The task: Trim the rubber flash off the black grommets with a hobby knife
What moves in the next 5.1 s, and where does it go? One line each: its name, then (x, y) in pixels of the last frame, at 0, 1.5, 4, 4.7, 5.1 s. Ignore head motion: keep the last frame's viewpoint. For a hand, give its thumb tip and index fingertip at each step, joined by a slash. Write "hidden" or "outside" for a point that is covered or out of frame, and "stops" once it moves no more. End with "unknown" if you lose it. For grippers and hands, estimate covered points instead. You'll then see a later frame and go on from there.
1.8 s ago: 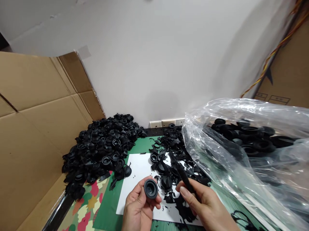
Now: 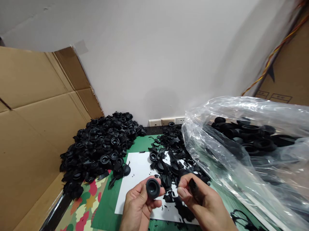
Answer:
black-handled trimming tool: (195, 191) (188, 181) (180, 187) (182, 189) (202, 189)
black ribbed rubber grommet: (153, 188) (154, 187) (159, 196) (153, 194) (153, 194)
left hand: (153, 182)/(154, 177) (151, 179)/(156, 180) (162, 202)/(162, 189) (157, 196)/(157, 191) (157, 196)/(157, 193)
right hand: (177, 186)/(182, 196) (170, 181)/(175, 190) (164, 189)/(164, 199) (169, 188)/(167, 189) (193, 187)/(180, 186)

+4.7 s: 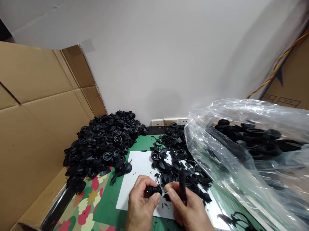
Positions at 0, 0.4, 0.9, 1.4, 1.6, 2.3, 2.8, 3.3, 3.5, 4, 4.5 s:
black-handled trimming tool: (182, 187) (203, 188) (197, 187) (194, 192) (193, 192) (189, 191) (191, 186) (189, 187) (189, 187) (189, 187) (170, 185)
left hand: (158, 193)/(158, 188) (158, 193)/(159, 190) (158, 192)/(161, 190) (160, 193)/(164, 194) (160, 193)/(164, 194) (158, 193)/(161, 193) (157, 194)/(160, 191) (158, 196)/(161, 193) (158, 196)/(162, 193) (158, 196)/(160, 186) (164, 201)/(163, 185)
right hand: (170, 186)/(168, 187) (195, 185)/(181, 185) (175, 187)/(173, 184) (171, 191)/(170, 191) (170, 192)/(169, 191) (173, 194)/(173, 203) (172, 188)/(172, 189) (169, 189)/(168, 189) (168, 189)/(168, 190) (176, 190)/(176, 199) (164, 187)/(162, 191)

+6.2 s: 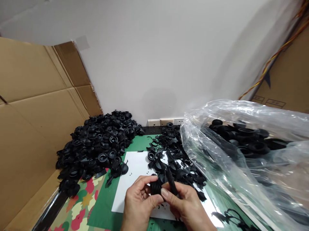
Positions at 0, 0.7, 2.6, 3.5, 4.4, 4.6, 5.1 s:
black-handled trimming tool: (172, 184) (173, 178) (236, 171) (169, 169) (151, 174) (152, 164) (167, 153)
black ribbed rubber grommet: hidden hidden (160, 185) (155, 175) (148, 181) (146, 173) (138, 176)
left hand: (164, 194)/(158, 179) (155, 193)/(152, 181) (163, 194)/(167, 187) (146, 178)/(139, 168) (149, 172)/(150, 176) (150, 170)/(150, 177) (137, 173)/(138, 180)
right hand: (159, 187)/(163, 196) (162, 184)/(165, 194) (215, 174)/(214, 161) (161, 169)/(167, 177) (152, 171)/(149, 178) (150, 164)/(150, 171) (160, 153)/(165, 160)

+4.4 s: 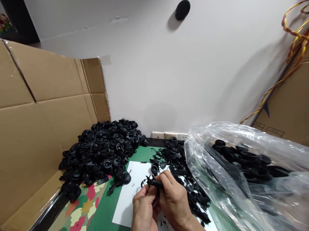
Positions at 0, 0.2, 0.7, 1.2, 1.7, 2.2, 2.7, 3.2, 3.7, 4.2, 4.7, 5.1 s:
black-handled trimming tool: (158, 185) (160, 174) (175, 165) (165, 190) (164, 179) (171, 165) (184, 181) (174, 192) (171, 192) (176, 163) (182, 169) (177, 196)
black ribbed rubber grommet: (155, 191) (154, 183) (147, 184) (153, 193) (154, 189) (153, 188) (149, 183) (159, 188) (159, 195) (167, 212) (151, 193) (154, 193)
left hand: (157, 182)/(157, 186) (159, 180)/(157, 187) (146, 180)/(145, 189) (162, 197)/(156, 199) (159, 190)/(158, 196) (157, 191)/(155, 193) (151, 179)/(151, 186) (159, 185)/(159, 184) (163, 186)/(161, 188) (168, 203)/(164, 203) (153, 194)/(151, 184) (159, 196)/(154, 184)
right hand: (160, 182)/(156, 188) (157, 174)/(158, 182) (167, 165)/(172, 172) (159, 191)/(161, 196) (157, 178)/(160, 189) (165, 164)/(170, 173) (172, 176)/(170, 178) (164, 189)/(162, 193) (170, 190)/(168, 195) (172, 164)/(170, 166) (175, 167)/(172, 165) (165, 193)/(163, 197)

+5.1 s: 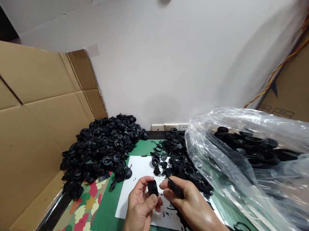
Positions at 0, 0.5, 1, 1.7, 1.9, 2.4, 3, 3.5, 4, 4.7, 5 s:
black-handled trimming tool: (176, 189) (179, 189) (181, 188) (181, 190) stops
left hand: (157, 192)/(152, 179) (148, 184)/(152, 176) (150, 184)/(155, 186) (150, 190)/(151, 179) (150, 189)/(151, 179) (148, 188)/(153, 186) (153, 191)/(155, 180) (154, 189)/(157, 182) (155, 191)/(156, 181) (156, 191)/(156, 182) (156, 191)/(157, 184)
right hand: (164, 188)/(162, 191) (163, 187)/(159, 189) (165, 185)/(163, 190) (167, 187)/(166, 193) (166, 187)/(166, 193) (166, 188)/(166, 194) stops

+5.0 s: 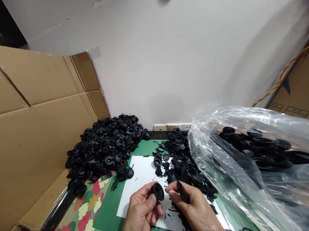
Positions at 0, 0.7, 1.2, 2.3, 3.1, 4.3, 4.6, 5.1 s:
black-handled trimming tool: (183, 192) (181, 194) (181, 195) (179, 197) (175, 196) (191, 195) (191, 195) (208, 177)
black ribbed rubber grommet: (158, 192) (158, 193) (161, 194) (157, 194) (158, 194) (159, 197) stops
left hand: (157, 191)/(158, 184) (162, 196)/(158, 183) (163, 198)/(162, 184) (159, 198)/(158, 192) (159, 195)/(160, 194) (160, 199)/(162, 197) (160, 199)/(163, 197) (163, 201)/(162, 197)
right hand: (168, 188)/(168, 196) (166, 191)/(167, 198) (162, 193)/(167, 203) (162, 193)/(164, 200) (165, 199)/(168, 197) (168, 194)/(167, 194) (167, 197)/(166, 199) (185, 173)/(185, 173)

